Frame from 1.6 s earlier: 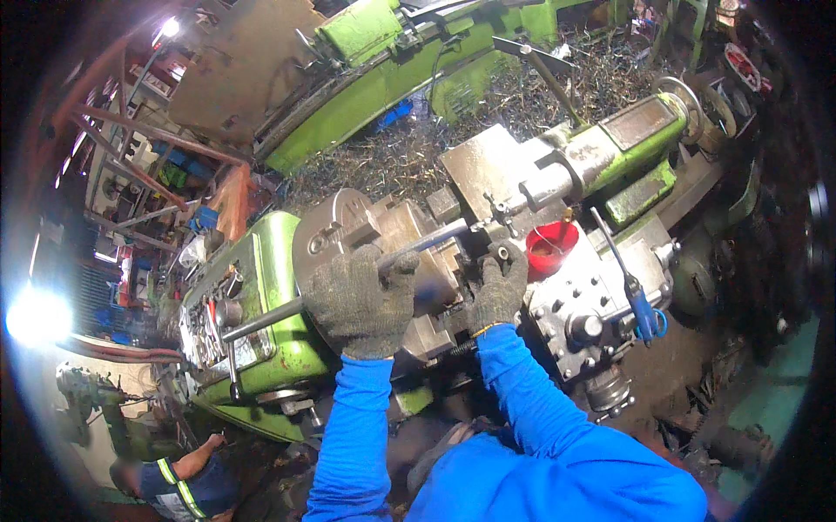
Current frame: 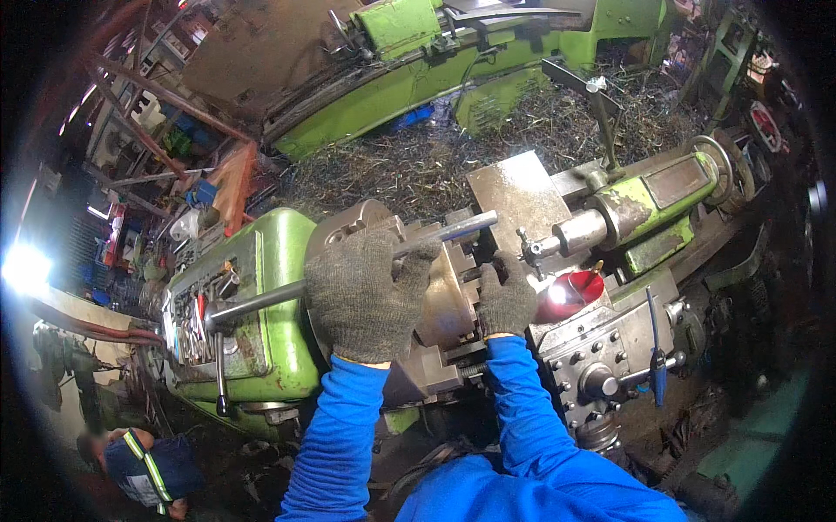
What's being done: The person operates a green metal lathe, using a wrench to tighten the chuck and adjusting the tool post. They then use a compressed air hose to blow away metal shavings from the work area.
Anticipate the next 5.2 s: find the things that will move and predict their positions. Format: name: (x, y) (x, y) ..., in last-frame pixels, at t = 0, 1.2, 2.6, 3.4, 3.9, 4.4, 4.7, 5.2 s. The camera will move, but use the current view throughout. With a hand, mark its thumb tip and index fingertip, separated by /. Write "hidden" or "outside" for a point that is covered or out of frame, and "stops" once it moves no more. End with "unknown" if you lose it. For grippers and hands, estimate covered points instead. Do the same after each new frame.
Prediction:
long steel T-handle chuck wrench: (359, 268) (361, 270) (364, 275) (372, 274) (370, 274) (365, 268) (359, 267) (380, 221)
left hand: (430, 248)/(395, 249) (427, 246)/(392, 248) (422, 262)/(393, 260) (431, 268)/(393, 262) (423, 266)/(393, 258) (426, 258)/(396, 252) (428, 250)/(401, 251) (429, 227)/(408, 187)
right hand: (488, 266)/(501, 255) (489, 270)/(487, 260) (482, 272)/(477, 259) (485, 306)/(485, 274) (491, 274)/(487, 262) (489, 271)/(483, 258) (478, 282)/(482, 260) (487, 264)/(483, 255)

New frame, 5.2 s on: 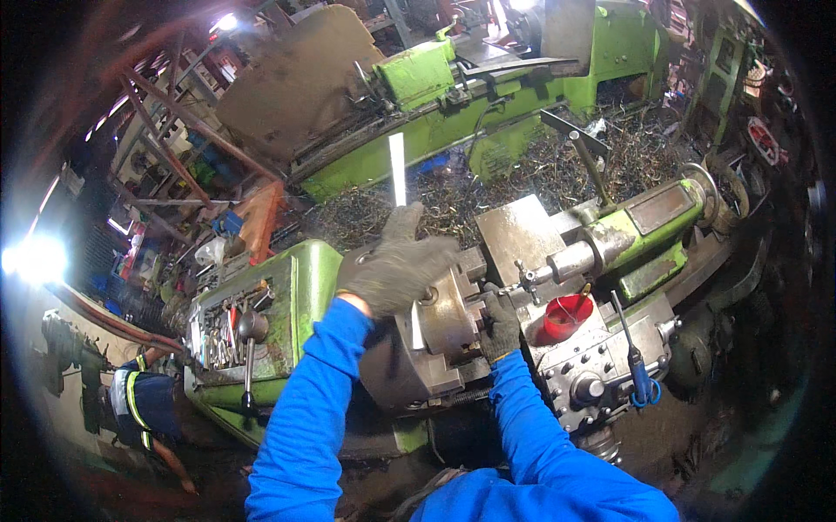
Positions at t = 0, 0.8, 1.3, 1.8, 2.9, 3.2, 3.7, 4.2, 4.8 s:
long steel T-handle chuck wrench: (406, 248) (487, 236) (376, 339) (367, 258) (468, 325) (419, 355) (406, 230) (444, 212) (465, 234)
left hand: (445, 254)/(429, 222) (449, 252)/(434, 242) (450, 236)/(442, 216) (475, 243)/(446, 222) (429, 233)/(429, 231) (416, 236)/(401, 193) (461, 251)/(464, 235) (432, 259)/(410, 243) (405, 249)/(405, 238)
right hand: (495, 293)/(492, 285) (494, 289)/(494, 284) (497, 292)/(495, 287) (495, 290)/(493, 291) (496, 290)/(496, 292) (499, 289)/(497, 290) (503, 289)/(498, 291) (514, 171)/(532, 151) (544, 248)/(571, 222)

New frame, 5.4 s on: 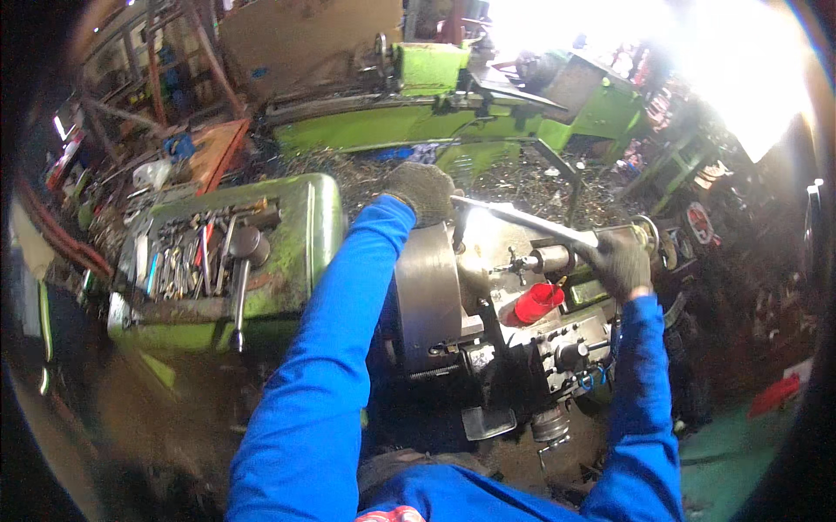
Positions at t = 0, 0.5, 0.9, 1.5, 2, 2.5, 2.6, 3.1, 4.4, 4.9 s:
long steel T-handle chuck wrench: (509, 215) (527, 234) (525, 220) (500, 213) (477, 218) (509, 225) (515, 229) (511, 226) (520, 218) (497, 203)
blue air blow gun with coiled hose: (613, 332) (613, 332) (609, 337) (666, 288) (616, 218) (627, 231) stops
left hand: (450, 201)/(433, 197) (448, 208)/(437, 198) (447, 199)/(434, 189) (420, 188)/(409, 187) (407, 187)/(390, 192) (436, 195)/(416, 194) (446, 196)/(428, 193) (464, 205)/(449, 198) (465, 216)/(465, 198) (463, 211)/(454, 201)
right hand: (576, 248)/(600, 252) (675, 297)/(677, 286) (591, 351)/(612, 340) (652, 297)/(658, 299) (611, 229)/(617, 231) (645, 238)/(651, 237) (658, 235)/(659, 228) (576, 261)/(588, 268) (592, 257)/(608, 256) (555, 211)/(566, 200)

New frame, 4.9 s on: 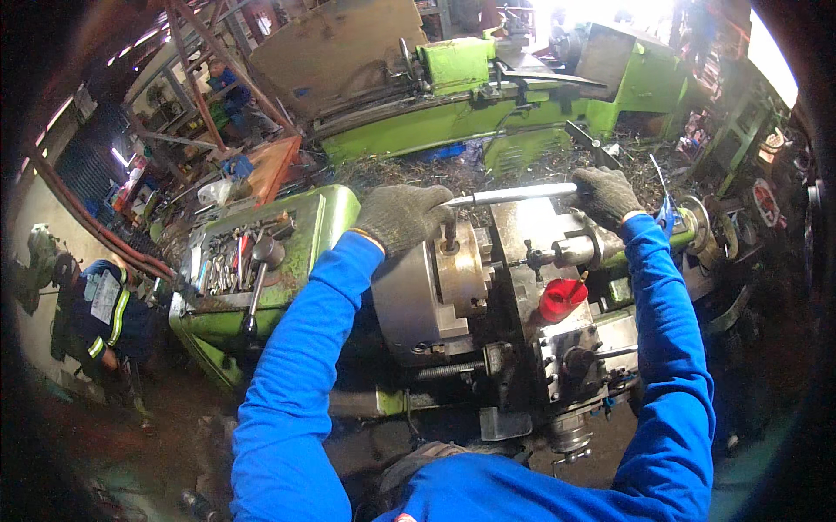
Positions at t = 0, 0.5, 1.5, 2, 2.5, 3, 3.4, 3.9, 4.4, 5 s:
long steel T-handle chuck wrench: (494, 197) (486, 185) (520, 232) (518, 244) (517, 235) (521, 243) (510, 249) (506, 203) (483, 190) (479, 183)
left hand: (447, 209)/(444, 199) (436, 211)/(434, 204) (461, 205)/(462, 197) (461, 211)/(465, 207) (462, 203)/(459, 197) (465, 200)/(467, 194) (464, 203)/(469, 198) (445, 210)/(455, 192) (448, 220)/(442, 208) (447, 227)/(435, 215)
right hand: (570, 200)/(583, 187) (561, 176)/(565, 160) (588, 293)/(616, 302) (583, 293)/(610, 311) (573, 296)/(610, 309) (578, 302)/(614, 326) (543, 329)/(584, 350) (592, 237)/(610, 232) (545, 179)/(546, 157) (510, 185)/(510, 160)

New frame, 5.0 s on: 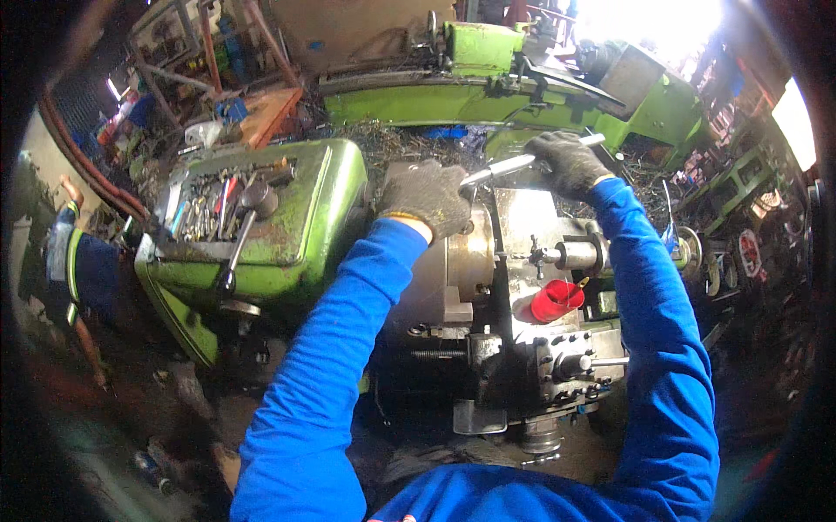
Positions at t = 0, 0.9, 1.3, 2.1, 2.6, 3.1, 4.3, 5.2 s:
long steel T-handle chuck wrench: (503, 167) (490, 155) (491, 160) (287, 315) (259, 429) (295, 403) hidden hidden
left hand: (465, 206)/(452, 190) (419, 172)/(396, 172) (422, 177)/(402, 172) (330, 383)/(329, 365) (273, 433)/(285, 428) (307, 394)/(315, 400) (402, 317)/(380, 302) (394, 267)/(362, 231)
right hand: (532, 177)/(535, 152) (553, 157)/(568, 149) (567, 165)/(579, 152) (592, 468)/(594, 469) (592, 479)/(592, 482) (588, 498)/(588, 500) (585, 447)/(587, 447) (690, 245)/(697, 249)

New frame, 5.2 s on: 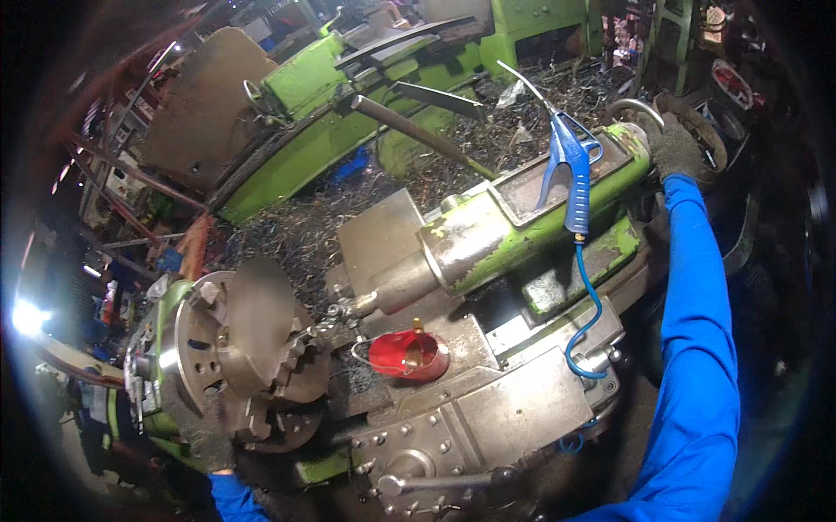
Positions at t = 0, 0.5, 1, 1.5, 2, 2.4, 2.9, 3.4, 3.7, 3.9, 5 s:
blue air blow gun with coiled hose: (570, 159) (570, 159) (570, 159) (570, 159) (591, 133) (604, 148) (604, 148) (609, 156) (602, 147) (567, 130) (657, 428)
left hand: (210, 392)/(170, 375) (194, 395)/(165, 380) (201, 389)/(166, 371) (213, 387)/(175, 372) (218, 386)/(178, 371) (218, 384)/(177, 369) (213, 381)/(176, 367) (219, 376)/(179, 362) (222, 373)/(180, 355) (226, 367)/(186, 351) (209, 363)/(177, 348)
right hand: (645, 120)/(661, 119) (664, 119)/(677, 123) (687, 155)/(692, 161) (580, 373)/(591, 360) (660, 331)/(666, 326) (650, 325)/(668, 298) (578, 438)/(584, 427) (596, 457)/(597, 452) (704, 402)/(704, 395) (715, 368)/(733, 356) (586, 475)/(592, 468)

